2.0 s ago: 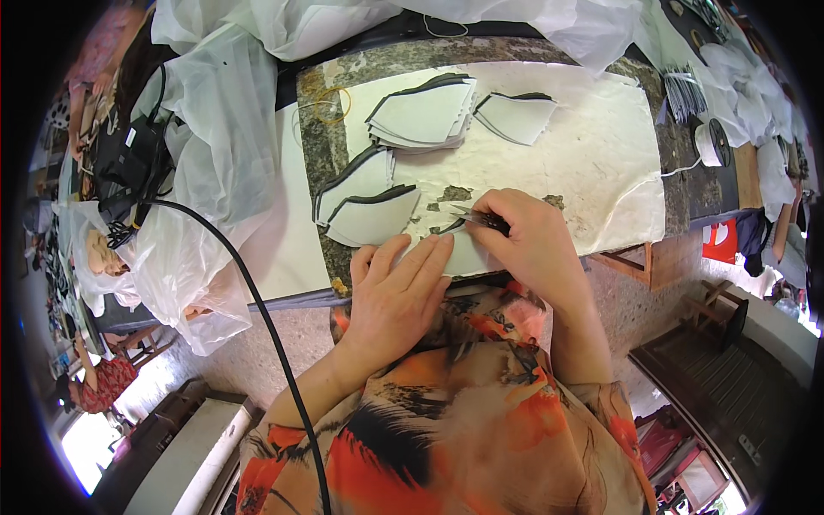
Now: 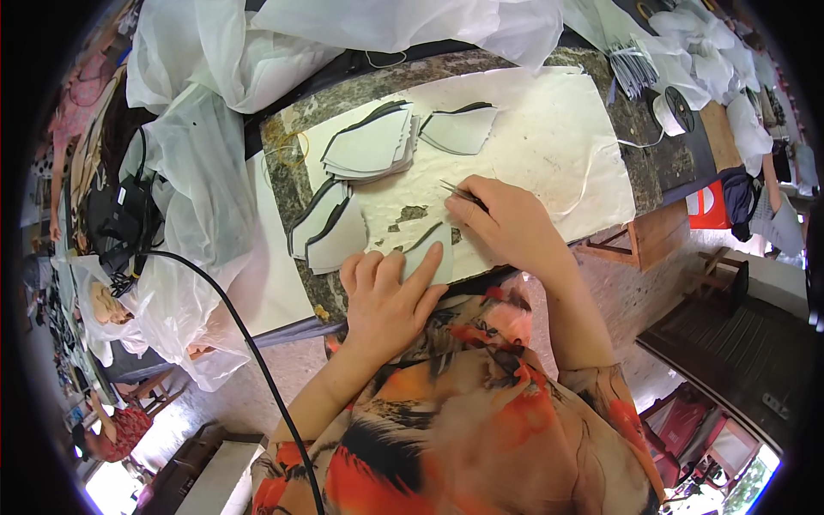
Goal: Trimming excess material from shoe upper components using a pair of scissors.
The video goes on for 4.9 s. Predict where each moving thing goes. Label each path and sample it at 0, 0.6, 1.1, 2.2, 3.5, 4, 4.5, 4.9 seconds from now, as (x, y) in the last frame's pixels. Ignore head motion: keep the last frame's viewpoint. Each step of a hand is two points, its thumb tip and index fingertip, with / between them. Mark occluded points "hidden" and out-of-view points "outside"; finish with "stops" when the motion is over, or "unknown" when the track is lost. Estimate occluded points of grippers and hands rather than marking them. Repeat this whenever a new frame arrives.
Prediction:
black thread snips: (466, 196) (463, 253) (427, 247) (455, 236) (416, 209) (466, 219) (463, 255) (430, 325)
grey shoe upper piece with black edge: (430, 255) (419, 285) (378, 301) (413, 298) (452, 130) stops
grey shoe upper piece with black edge: (339, 238) (339, 238) (339, 238) (339, 238) (329, 225) (410, 258) (399, 264) (394, 258)
stack of grey shoe upper pieces: (324, 224) (324, 224) (324, 224) (324, 224) (330, 219) (409, 249) (399, 253) (383, 254)
thin white tape from a spool: (586, 178) (579, 181) (560, 170) (568, 166) (550, 155) (567, 167) (559, 174) (545, 197)
left hand: (438, 287)/(437, 249) (434, 294)/(422, 266) (383, 266)/(395, 262) (416, 270)/(412, 251) (323, 232)/(306, 205) (410, 270)/(396, 234) (388, 280)/(377, 235) (407, 285)/(416, 262)
right hand: (453, 211)/(464, 202) (447, 270)/(449, 262) (432, 260)/(429, 238) (431, 265)/(437, 256) (395, 220)/(392, 196) (443, 240)/(449, 213) (455, 265)/(441, 241) (432, 315)/(413, 306)

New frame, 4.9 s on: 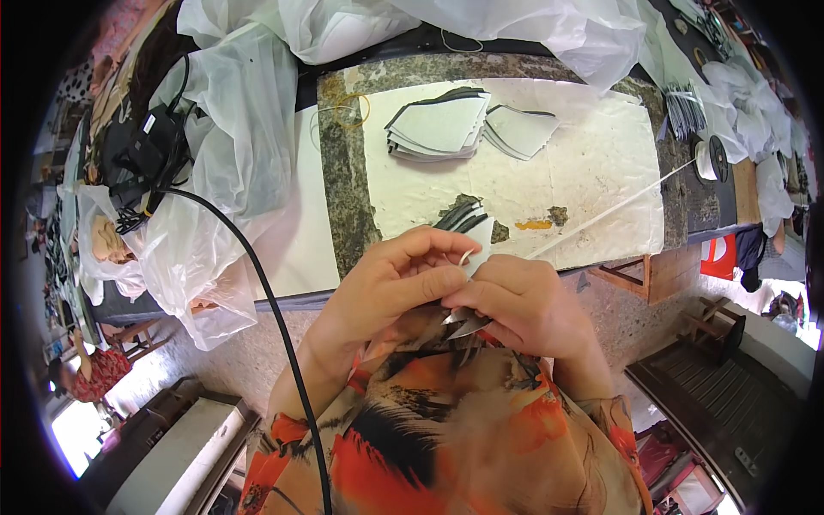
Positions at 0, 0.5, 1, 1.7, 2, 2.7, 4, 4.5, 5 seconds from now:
black thread snips: (469, 319) (482, 289) (479, 284) (495, 256) (469, 243) hidden (481, 238) (476, 248) (492, 236)
grey shoe upper piece with black edge: (474, 242) (474, 242) (474, 242) (442, 261) (441, 268) (441, 267) (452, 262) (454, 264) (447, 262)
thin white tape from a spool: (603, 215) (598, 218) (598, 217) (600, 207) (600, 187) (600, 188) (606, 183) (613, 184) (605, 177)
left hand: (455, 274)/(464, 253) (428, 281)/(428, 288) (419, 276)/(419, 288) (422, 284)/(421, 266) (425, 286)/(430, 266) (429, 282)/(431, 265) (433, 276)/(431, 270) stops
right hand: (470, 309)/(457, 297) (461, 303)/(454, 278) (451, 293)/(451, 276) (461, 262)/(466, 255) (448, 247)/(459, 243) unknown

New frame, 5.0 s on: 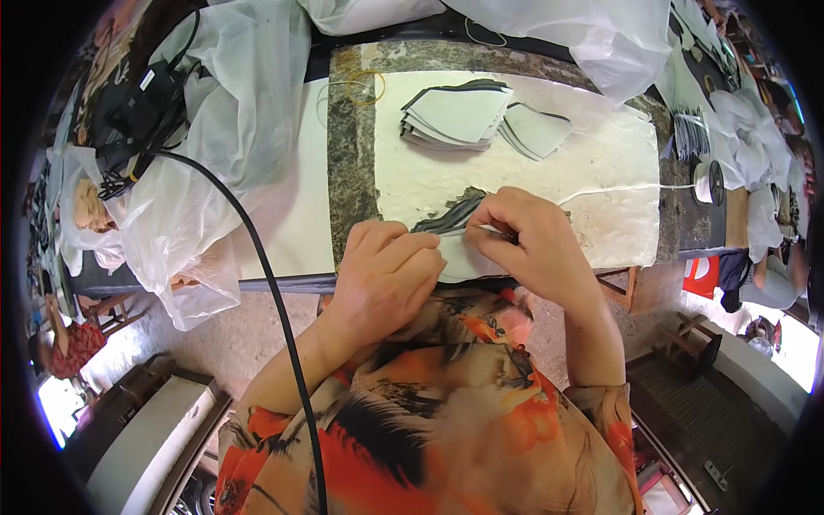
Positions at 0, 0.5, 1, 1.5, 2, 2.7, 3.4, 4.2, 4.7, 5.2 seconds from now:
black thread snips: (500, 232) (498, 233) (515, 218) (529, 193) (517, 187) (516, 199) (537, 212) (590, 248) (562, 213) (553, 223)
grey shoe upper piece with black edge: (460, 255) (463, 255) (474, 249) (480, 247) (482, 245) (474, 245) (471, 249) (460, 268) (478, 254) (466, 255)
thin white tape from a spool: (618, 188) (615, 185) (621, 183) (629, 183) (633, 182) (634, 195) (641, 194) (676, 193) (646, 201) (643, 195)
left hand: (437, 266)/(434, 260) (435, 263)/(452, 238) (437, 267)/(462, 238) (441, 267)/(479, 228) (444, 263)/(487, 222) (432, 263)/(463, 219) (460, 251)/(457, 222) (464, 222)/(452, 222) (489, 259)/(481, 231) (469, 243)/(459, 233)
right hand: (483, 238)/(480, 228) (485, 237)/(493, 235) (501, 222)/(514, 214) (509, 216)/(512, 206) (509, 205)/(509, 207) (502, 211)/(500, 213) (505, 227)/(510, 226) (537, 260)/(546, 250) (520, 221)/(523, 211) (516, 230)/(521, 218)

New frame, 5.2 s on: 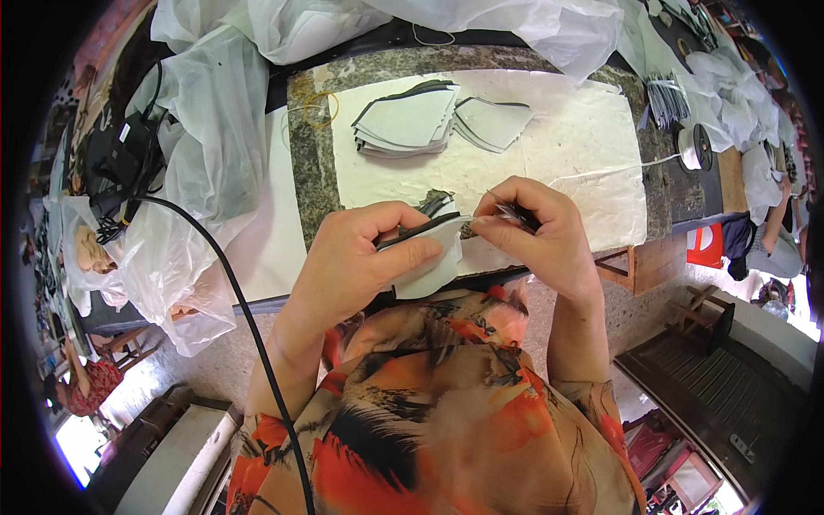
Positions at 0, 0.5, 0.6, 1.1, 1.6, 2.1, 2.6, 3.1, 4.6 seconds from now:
black thread snips: (518, 215) (527, 215) (527, 212) (520, 204) (524, 206) (486, 221) (477, 206) (468, 189) (589, 129)
grey shoe upper piece with black edge: (430, 259) (429, 260) (429, 260) (427, 261) (428, 266) (397, 260) (412, 255) (421, 257) (494, 117)
thin white tape from a spool: (610, 171) (611, 165) (610, 165) (608, 167) (632, 165) (624, 162) (632, 163) (637, 168) (653, 144)
left hand: (432, 246)/(425, 237) (430, 241)/(423, 233) (431, 246)/(425, 238) (433, 258)/(437, 239) (448, 251)/(443, 241) (413, 229)/(422, 221) (425, 223)/(432, 212) (440, 232)/(447, 211) (417, 284)/(408, 233)
right hand: (480, 227)/(484, 214) (479, 228)/(480, 223) (479, 224)/(481, 220) (477, 217)/(475, 216) (476, 223)/(471, 219) (478, 233)/(462, 208) (465, 216)/(456, 196) (483, 184)/(463, 221) (560, 127)/(560, 118)

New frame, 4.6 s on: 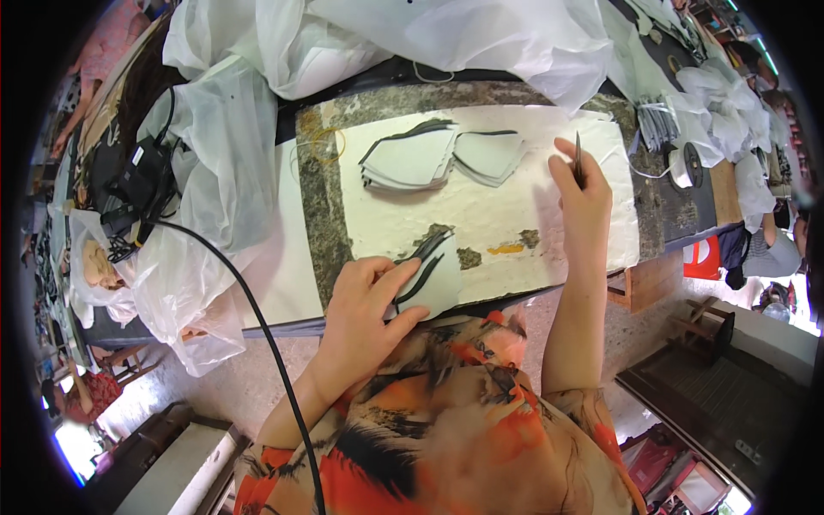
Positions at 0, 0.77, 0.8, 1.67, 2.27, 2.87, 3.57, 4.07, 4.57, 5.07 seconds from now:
black thread snips: (578, 162) (482, 236) (488, 239) (457, 298) (469, 286) (462, 283) (473, 296) (443, 266) (442, 265) (469, 251)
grey shoe upper piece with black edge: (434, 281) (436, 279) (434, 278) (422, 275) (422, 275) (422, 275) (422, 275) (414, 293) (417, 292) (428, 285)
thin white tape from a spool: (639, 173) (596, 194) (595, 195) (569, 228) (561, 226) (567, 227) (567, 223) (560, 210) (559, 205) (559, 189)
left hand: (419, 315)/(411, 268) (411, 300)/(402, 277) (410, 300)/(401, 276) (405, 317)/(402, 316) (418, 304)/(420, 298) (399, 304)/(397, 306) (400, 317)/(397, 307) (407, 321)/(412, 298) (408, 316)/(413, 295) (410, 313)/(415, 292)
right hand: (551, 163)/(551, 152) (463, 242)/(466, 230) (467, 241)/(470, 229) (440, 310)/(440, 300) (433, 301)/(437, 294) (438, 300)/(436, 292) (437, 307)/(439, 306) (428, 273)/(435, 269) (430, 271)/(439, 267) (448, 259)/(455, 257)

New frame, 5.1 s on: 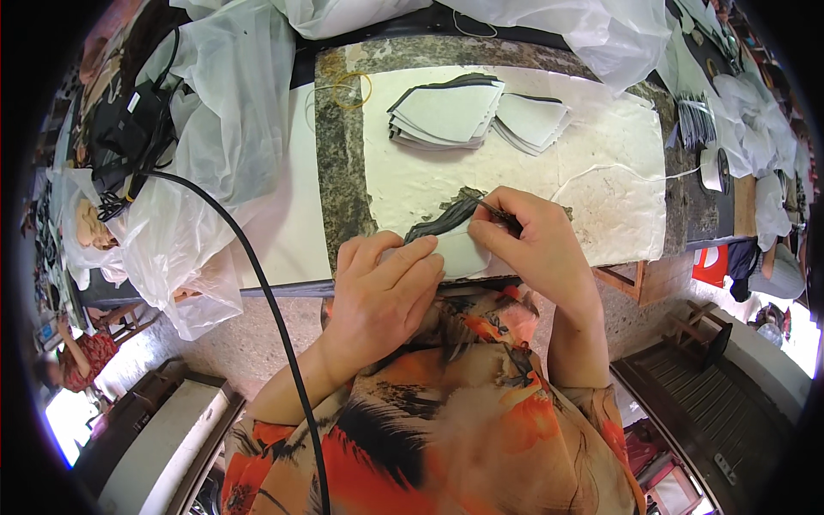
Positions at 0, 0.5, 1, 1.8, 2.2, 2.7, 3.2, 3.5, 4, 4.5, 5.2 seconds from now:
black thread snips: (502, 218) (494, 204) (507, 185) (507, 194) (523, 196) (534, 200) (531, 209) (528, 226) (502, 215) (493, 212) (495, 210)
grey shoe upper piece with black edge: (458, 251) (471, 249) (478, 242) (474, 245) (466, 247) (468, 253) (475, 267) (443, 274) (458, 261) (470, 257) (471, 260)
thin white tape from a spool: (610, 166) (614, 165) (628, 166) (637, 181) (637, 186) (639, 189) stops
left hand: (431, 279)/(439, 257) (436, 269)/(453, 237) (436, 267)/(464, 228) (430, 271)/(455, 221) (428, 264)/(428, 214) (418, 253)/(423, 243) (447, 263)/(449, 239) (457, 236)/(451, 235) (459, 230)/(455, 225) (463, 221)/(459, 221) (465, 223)/(461, 222)
right hand: (478, 224)/(485, 222) (480, 213)/(487, 212) (493, 193)/(496, 198) (493, 200)/(497, 197) (492, 213)/(497, 212) (500, 216)/(503, 216) (496, 230)/(502, 225) (510, 228)/(500, 211) (503, 223)/(493, 203) (498, 197)/(486, 226) (508, 185)/(481, 234)

